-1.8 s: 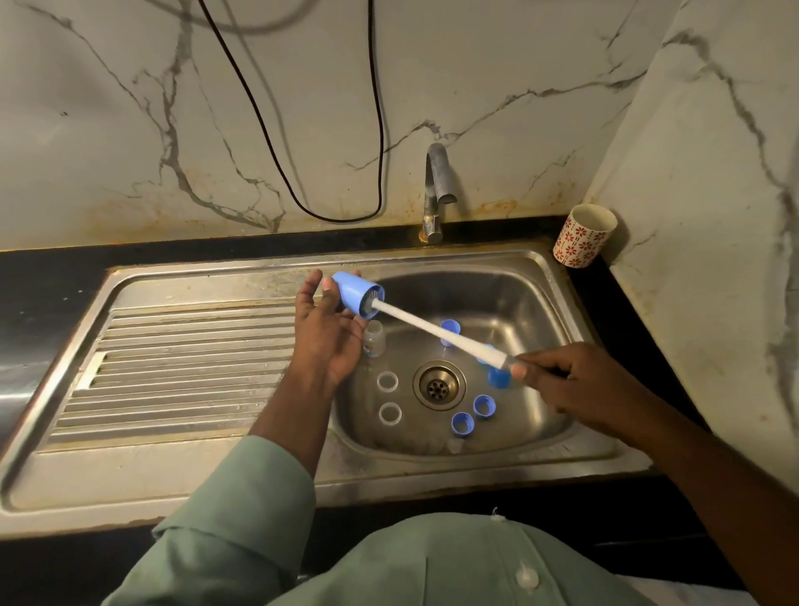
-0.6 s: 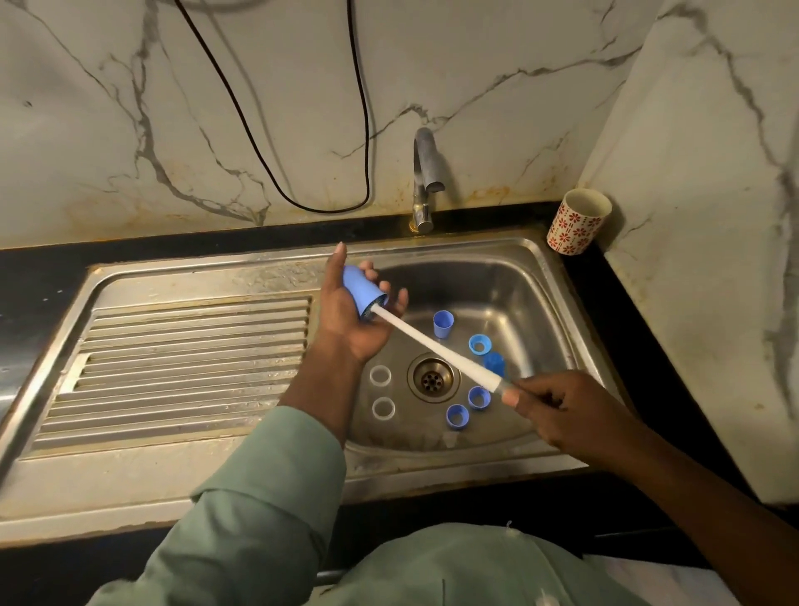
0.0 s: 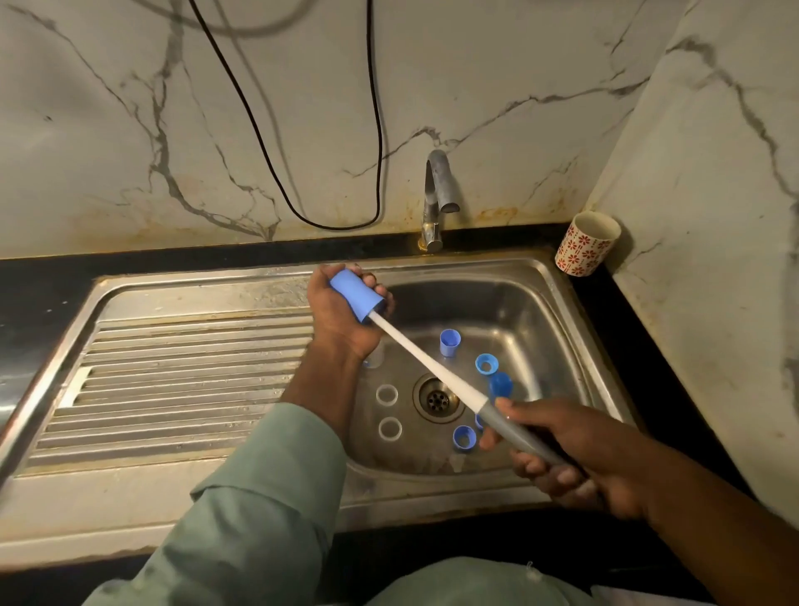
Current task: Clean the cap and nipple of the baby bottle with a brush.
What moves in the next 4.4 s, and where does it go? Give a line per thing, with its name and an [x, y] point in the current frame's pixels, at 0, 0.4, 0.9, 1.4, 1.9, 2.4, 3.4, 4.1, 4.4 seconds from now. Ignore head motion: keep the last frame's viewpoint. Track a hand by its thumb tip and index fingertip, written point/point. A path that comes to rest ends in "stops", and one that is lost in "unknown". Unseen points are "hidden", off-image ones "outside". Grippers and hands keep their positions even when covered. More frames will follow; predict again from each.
white and grey bottle brush: [464, 392] [472, 315] [505, 256] [487, 293] [470, 357] [482, 361] [473, 379] [472, 366] [479, 350]
tall light blue bottle cap: [356, 294] [340, 294] [393, 330] [364, 343] [357, 334] [360, 336] [360, 345] [359, 331] [355, 350]
left hand: [346, 263]/[365, 274] [326, 273]/[347, 273] [391, 295]/[403, 317] [356, 329]/[368, 336] [351, 306]/[355, 313] [354, 302]/[362, 310] [354, 318]/[363, 327] [354, 309]/[358, 315] [356, 328]/[354, 330]
right hand: [495, 393]/[491, 440] [510, 326]/[511, 304] [513, 248]/[479, 224] [486, 288]/[496, 276] [464, 357]/[484, 379] [483, 356]/[494, 385] [477, 370]/[491, 390] [475, 362]/[484, 380] [483, 365]/[491, 345]

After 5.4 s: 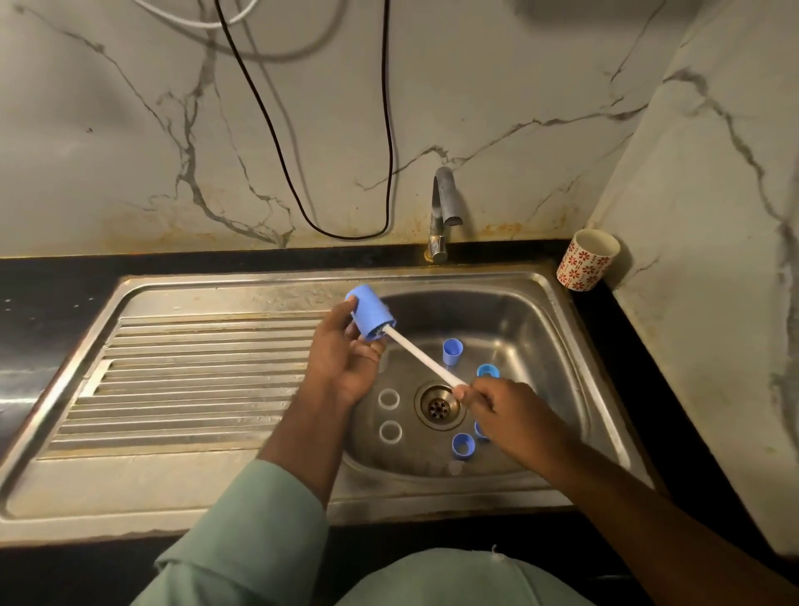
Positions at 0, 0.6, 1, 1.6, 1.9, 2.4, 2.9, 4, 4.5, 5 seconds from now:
white and grey bottle brush: [458, 385] [439, 372] [434, 361] [443, 370] [447, 376] [434, 369] [438, 363] [435, 365] [449, 390] [442, 373]
tall light blue bottle cap: [370, 311] [356, 304] [347, 294] [343, 281] [347, 284] [348, 293] [363, 302] [356, 300] [338, 288] [349, 281]
left hand: [358, 296]/[369, 301] [336, 274]/[356, 281] [338, 264]/[336, 279] [346, 254]/[339, 267] [327, 263]/[344, 275] [351, 264]/[349, 280] [354, 269]/[352, 287] [341, 267]/[355, 286] [320, 263]/[341, 282] [340, 259]/[351, 272]
right hand: [455, 385]/[475, 416] [442, 381]/[421, 349] [435, 367]/[422, 347] [444, 373]/[432, 360] [448, 378]/[442, 382] [439, 377]/[430, 383] [442, 370]/[437, 384] [438, 370]/[433, 384] [447, 396]/[444, 409] [441, 376]/[436, 384]

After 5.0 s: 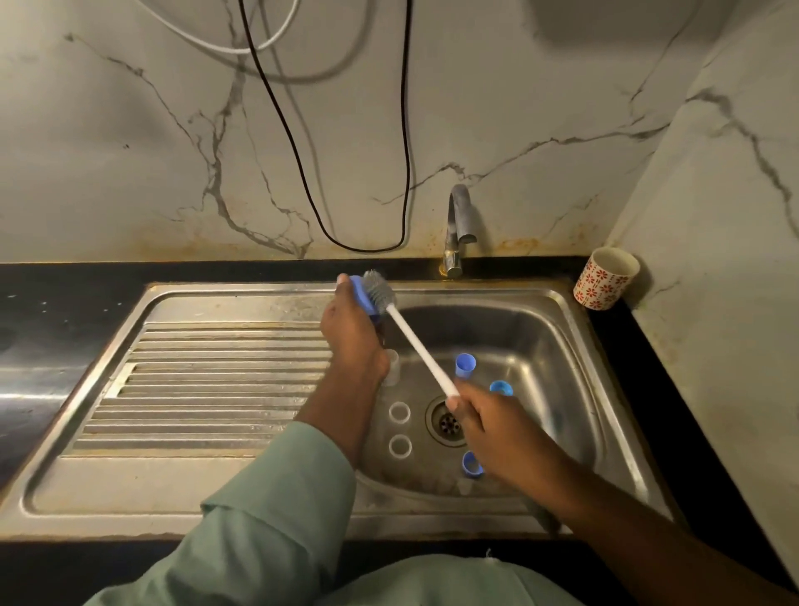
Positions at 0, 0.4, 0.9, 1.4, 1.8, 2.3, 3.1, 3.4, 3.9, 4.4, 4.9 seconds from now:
white and grey bottle brush: [451, 391] [449, 379] [455, 392] [458, 408] [465, 383] [453, 382] [436, 398] [435, 396] [444, 383] [451, 390] [469, 394]
tall light blue bottle cap: [362, 295] [369, 299] [369, 297] [358, 305] [391, 300] [363, 292] [341, 305] [342, 305] [352, 311] [341, 309] [358, 318]
left hand: [353, 274]/[364, 286] [373, 278]/[367, 292] [347, 273]/[358, 286] [355, 281]/[363, 294] [381, 282]/[382, 297] [369, 268]/[358, 283] [325, 293]/[348, 297] [348, 282]/[339, 294] [351, 288]/[353, 294] [346, 285]/[345, 295] [364, 297]/[363, 303]
right hand: [449, 394]/[444, 402] [447, 386]/[444, 403] [452, 401]/[443, 410] [454, 414]/[449, 422] [465, 394]/[456, 395] [450, 393]/[441, 400] [434, 404]/[432, 421] [432, 404]/[429, 422] [442, 384]/[438, 410] [451, 389]/[446, 410] [469, 399]/[455, 389]

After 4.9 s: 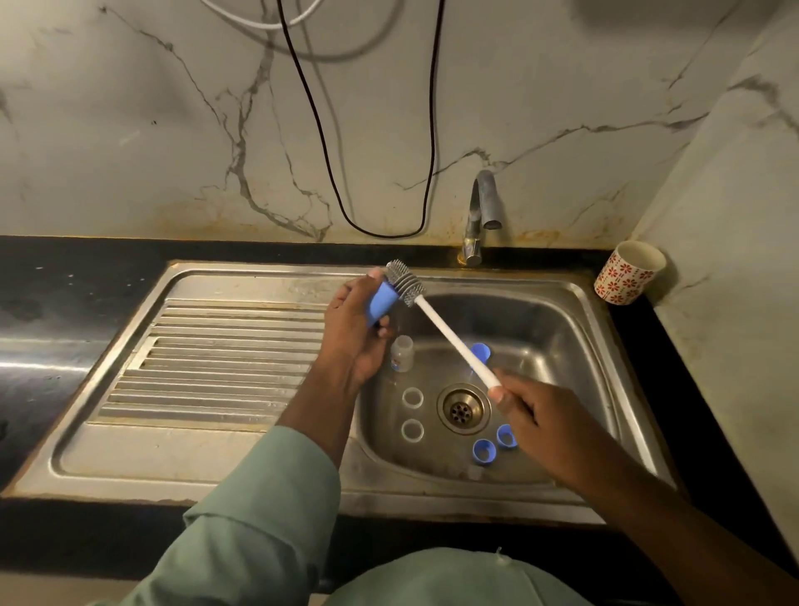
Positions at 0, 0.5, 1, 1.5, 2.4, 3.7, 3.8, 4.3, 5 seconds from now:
white and grey bottle brush: [491, 380] [497, 382] [517, 365] [577, 388] [611, 386] [508, 365] [499, 357] [495, 372] [493, 373]
tall light blue bottle cap: [382, 300] [400, 282] [451, 304] [488, 325] [537, 449] stops
darker blue domed bottle cap: hidden hidden hidden hidden [533, 398] [401, 322] [387, 321] [394, 305] [393, 298]
left hand: [388, 278]/[387, 285] [406, 262]/[409, 276] [445, 272]/[451, 291] [494, 301]/[481, 305] [566, 446]/[550, 416] [390, 297]/[399, 316] [380, 296]/[389, 313] [385, 287]/[394, 293] [382, 262]/[387, 276]
right hand: [491, 384]/[477, 374] [499, 386]/[484, 390] [521, 371]/[507, 382] [583, 397]/[565, 398] [616, 387]/[605, 382] [512, 366]/[501, 347] [501, 360]/[487, 346] [497, 374]/[487, 376] [495, 374]/[478, 379]

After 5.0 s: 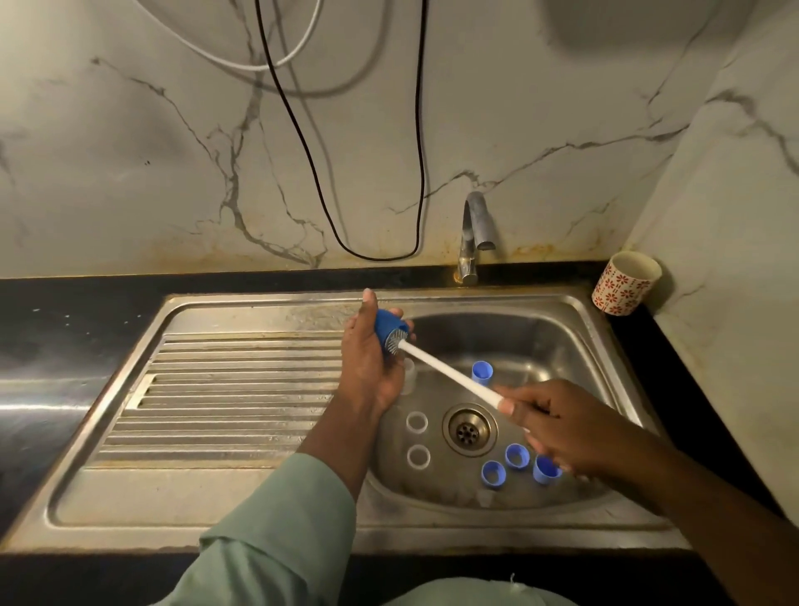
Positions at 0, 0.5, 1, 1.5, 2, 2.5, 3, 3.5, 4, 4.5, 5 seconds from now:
white and grey bottle brush: [496, 400] [491, 423] [504, 410] [501, 409] [510, 399] [518, 394] [535, 384] [537, 379] [529, 402] [514, 433] [527, 418]
darker blue domed bottle cap: [390, 329] [381, 331] [399, 321] [405, 318] [412, 325] [410, 339] [414, 319] [402, 311] [406, 342] [413, 331] [401, 327]
left hand: [377, 292]/[384, 304] [353, 296]/[376, 305] [374, 286]/[383, 295] [384, 285]/[395, 295] [390, 293]/[407, 300] [397, 311]/[413, 320] [401, 289]/[414, 299] [389, 281]/[405, 290] [392, 313]/[408, 317] [402, 295]/[408, 302] [394, 305]/[400, 313]
right hand: [497, 401]/[481, 406] [495, 428]/[489, 435] [507, 413]/[494, 424] [504, 408]/[487, 411] [513, 411]/[501, 421] [534, 396]/[510, 357] [539, 380]/[518, 372] [537, 368]/[513, 352] [534, 390]/[508, 374] [515, 426]/[495, 425] [532, 426]/[511, 377]

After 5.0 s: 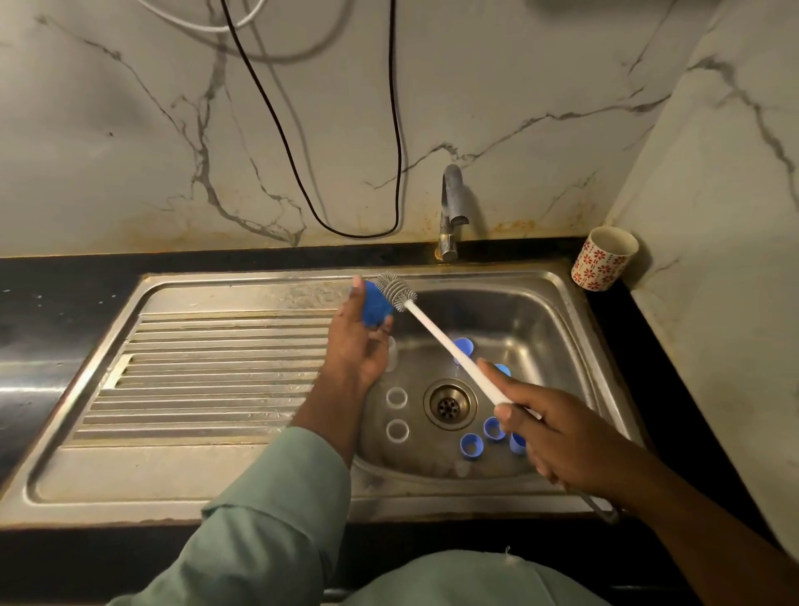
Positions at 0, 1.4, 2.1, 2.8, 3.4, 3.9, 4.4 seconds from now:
white and grey bottle brush: [491, 390] [455, 368] [455, 365] [466, 387] [461, 382] [457, 405] [459, 386]
darker blue domed bottle cap: [375, 304] [375, 288] [374, 286] [356, 281] [374, 292] [355, 297] [379, 290]
left hand: [366, 281]/[375, 289] [369, 277]/[363, 279] [373, 268]/[358, 271] [377, 272]/[358, 274] [361, 279]/[363, 278] [351, 271]/[357, 287] [358, 272]/[367, 277]
right hand: [496, 397]/[475, 350] [455, 375]/[435, 367] [453, 374]/[432, 352] [461, 391]/[440, 350] [459, 389]/[434, 350] [453, 410]/[430, 371] [456, 390]/[438, 353]

